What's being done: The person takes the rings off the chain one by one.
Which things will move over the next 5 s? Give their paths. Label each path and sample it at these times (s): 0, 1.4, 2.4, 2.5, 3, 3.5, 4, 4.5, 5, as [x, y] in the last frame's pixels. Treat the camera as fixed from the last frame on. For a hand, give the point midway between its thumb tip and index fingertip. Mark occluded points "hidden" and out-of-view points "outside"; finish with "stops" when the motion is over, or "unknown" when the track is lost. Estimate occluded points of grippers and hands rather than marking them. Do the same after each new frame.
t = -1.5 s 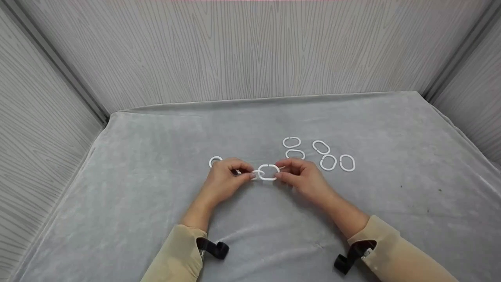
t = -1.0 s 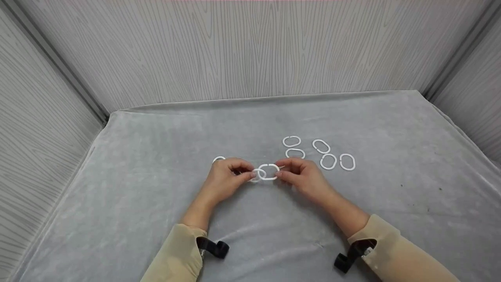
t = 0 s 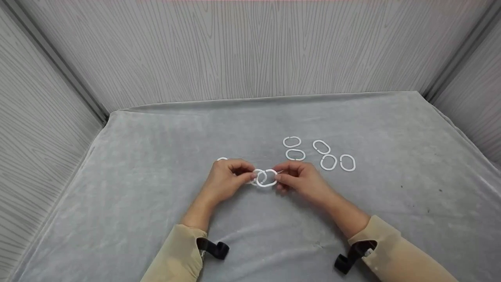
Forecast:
white plastic oval ring: [267, 178] [266, 183] [266, 185] stops

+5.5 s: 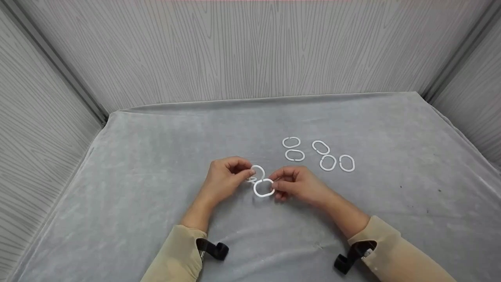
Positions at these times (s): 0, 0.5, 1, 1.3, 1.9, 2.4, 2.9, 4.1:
white plastic oval ring: [264, 188] [277, 173] [283, 173] stops
white plastic oval ring: [256, 173] [256, 171] [255, 171] [255, 172] [255, 172] [256, 172] [256, 172] [264, 183]
left hand: [251, 167] [249, 164] [249, 164] [249, 164] [249, 164] [249, 165] [250, 166] [260, 175]
right hand: [267, 180] [281, 167] [287, 166] [286, 166] [287, 167] [288, 166] [288, 162] [269, 173]

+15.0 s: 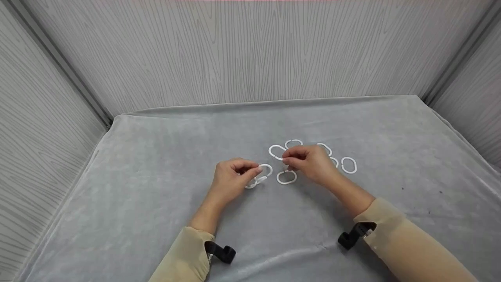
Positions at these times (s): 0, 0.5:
white plastic oval ring: [278, 153] [271, 145]
right hand: [279, 157] [273, 148]

